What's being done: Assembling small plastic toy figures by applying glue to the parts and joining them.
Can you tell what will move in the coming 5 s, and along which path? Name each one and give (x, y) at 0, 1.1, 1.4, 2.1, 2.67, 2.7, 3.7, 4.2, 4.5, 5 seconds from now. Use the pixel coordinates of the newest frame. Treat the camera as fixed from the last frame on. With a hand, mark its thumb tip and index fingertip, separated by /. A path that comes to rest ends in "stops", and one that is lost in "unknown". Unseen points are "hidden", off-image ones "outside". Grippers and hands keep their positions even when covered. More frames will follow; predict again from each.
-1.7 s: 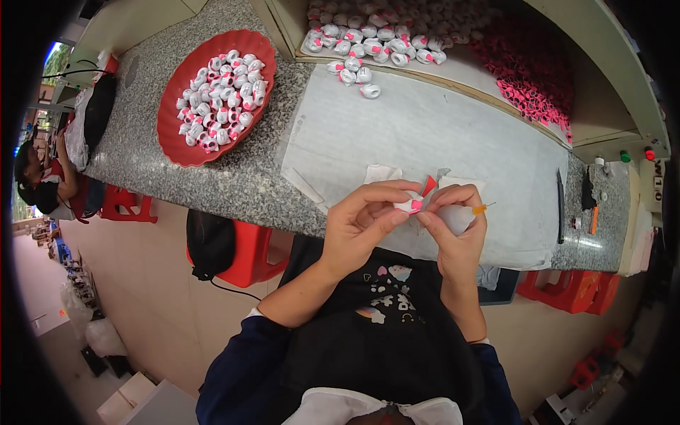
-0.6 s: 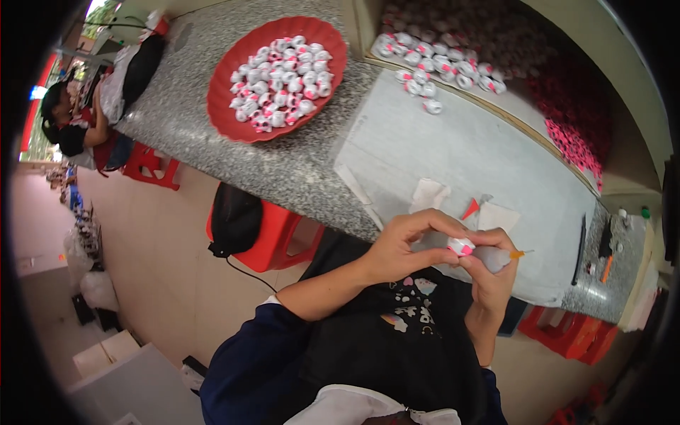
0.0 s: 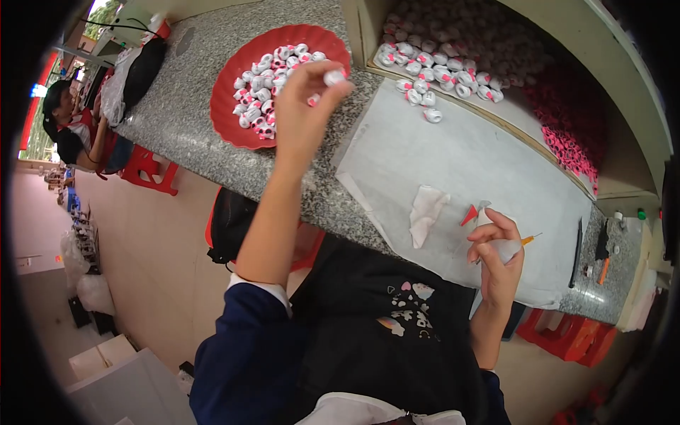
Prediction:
translucent glue bottle with orange nozzle: (505, 250) (518, 295) (496, 303) (495, 304) (500, 299) (504, 297) (552, 122) (515, 233) (497, 249) (497, 258)
white toy head with pink bow: (432, 115) (452, 226) (452, 232) (453, 235) (453, 234) (455, 233) (418, 196) (439, 211) (449, 225) (446, 221)
tiny pink toy sunglasses: hidden hidden hidden hidden hidden hidden hidden (492, 226) (476, 237) (472, 240)
left hand: (347, 87)/(340, 73) (446, 240)/(447, 209) (445, 248)/(449, 214) (447, 251)/(453, 218) (448, 251)/(457, 224) (448, 250)/(458, 223) (414, 213)/(412, 180) (436, 226)/(436, 195) (443, 238)/(445, 206) (441, 236)/(443, 204)
right hand: (481, 243)/(488, 211) (506, 306)/(536, 285) (466, 316)/(510, 304) (471, 314)/(512, 307) (473, 310)/(515, 298) (474, 308)/(516, 297) (541, 124)/(548, 115) (482, 227)/(498, 226) (463, 246)/(477, 238) (467, 250)/(472, 240)

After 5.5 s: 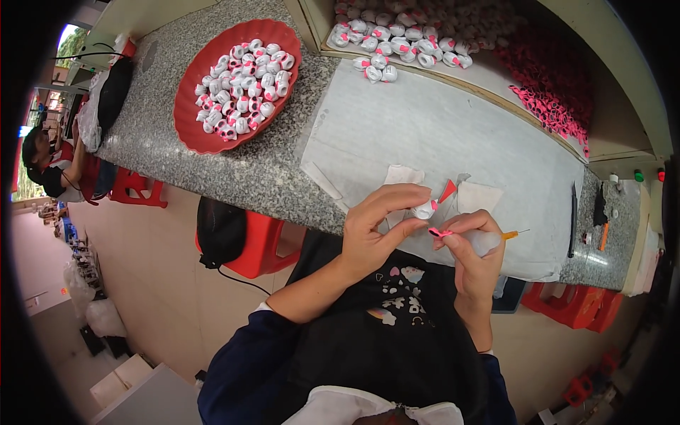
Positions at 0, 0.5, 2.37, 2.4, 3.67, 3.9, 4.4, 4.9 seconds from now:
translucent glue bottle with orange nozzle: (483, 242) (472, 232) (467, 232) (470, 231) (518, 244) (479, 275) (470, 279) (470, 279)
white toy head with pink bow: (424, 208) (427, 215) (250, 132) (229, 138) (208, 134) stops
white toy head with pink bow: (378, 62) (378, 62) (378, 62) (378, 62) (419, 194) (416, 203) (419, 205) (421, 209)
tiny pink toy sunglasses: (440, 233) (428, 222) hidden hidden hidden hidden hidden hidden
left hand: (417, 223)/(420, 198) (418, 231)/(423, 208) (277, 157)/(266, 141) (240, 143)/(226, 129) (415, 208)/(417, 171) (413, 222)/(412, 186) (418, 223)/(418, 190) (418, 226)/(420, 192)
right hand: (447, 235)/(456, 229) (434, 227)/(446, 218) (437, 223)/(445, 189) (442, 223)/(451, 188) (510, 249)/(533, 238) (451, 285)/(496, 269) (442, 293)/(483, 278) (444, 291)/(485, 278)

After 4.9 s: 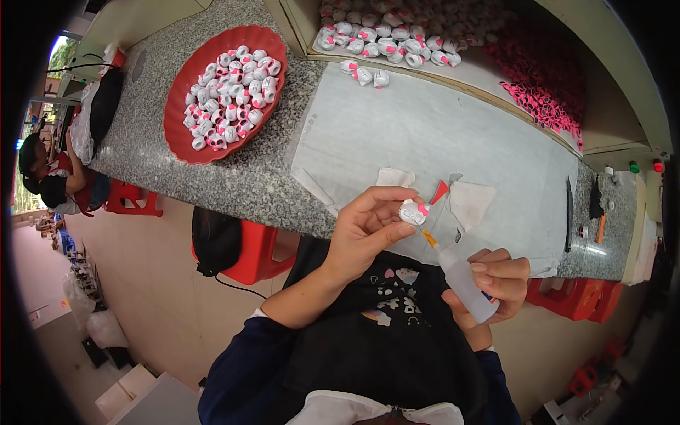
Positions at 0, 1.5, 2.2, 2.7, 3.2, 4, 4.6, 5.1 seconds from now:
translucent glue bottle with orange nozzle: (465, 283) (508, 82) (544, 138) (474, 233) (464, 228) (456, 234) (461, 232) (473, 220)
white toy head with pink bow: (413, 212) hidden (382, 194) (406, 207) (414, 216) (419, 223) (419, 227) (195, 137)
tiny pink toy sunglasses: hidden hidden (514, 130) (420, 231) (415, 225) hidden hidden hidden
right hand: (439, 295)/(480, 281) (508, 89)/(511, 81) (513, 131)/(517, 122) (429, 235)/(442, 228) (423, 226)/(436, 211) (419, 238)/(425, 211) (427, 237)/(429, 216) (449, 220)/(446, 192)

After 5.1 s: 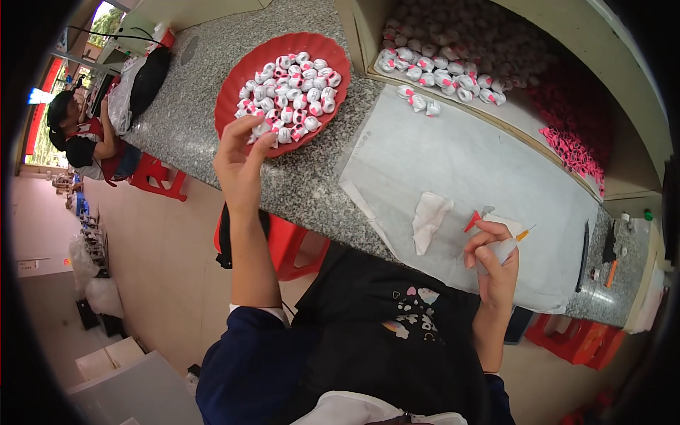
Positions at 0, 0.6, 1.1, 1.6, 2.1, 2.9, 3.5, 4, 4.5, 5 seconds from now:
translucent glue bottle with orange nozzle: (500, 251) (511, 257) (506, 231) (517, 267) (539, 258) (497, 288) (498, 290) (496, 296) (494, 293) (561, 196)
white toy head with pink bow: (405, 91) (417, 115) (399, 277) (423, 252) (447, 224) (454, 220) (454, 225) (456, 229) (454, 230) (431, 201)
left hand: (279, 136)/(269, 119) (414, 124)/(420, 102) (432, 229)/(443, 220) (382, 287)/(392, 281) (445, 241)/(454, 210) (452, 236)/(454, 206) (451, 241)/(454, 210) (452, 245)/(456, 213) (451, 250)/(462, 219) (429, 216)/(430, 183)
right hand: (480, 248)/(480, 222) (506, 268)/(517, 239) (506, 237)/(520, 216) (516, 272)/(530, 251) (531, 272)/(548, 254) (472, 303)/(509, 288) (471, 302)/(510, 293) (470, 307)/(509, 299) (471, 304)/(508, 293) (547, 196)/(557, 182)

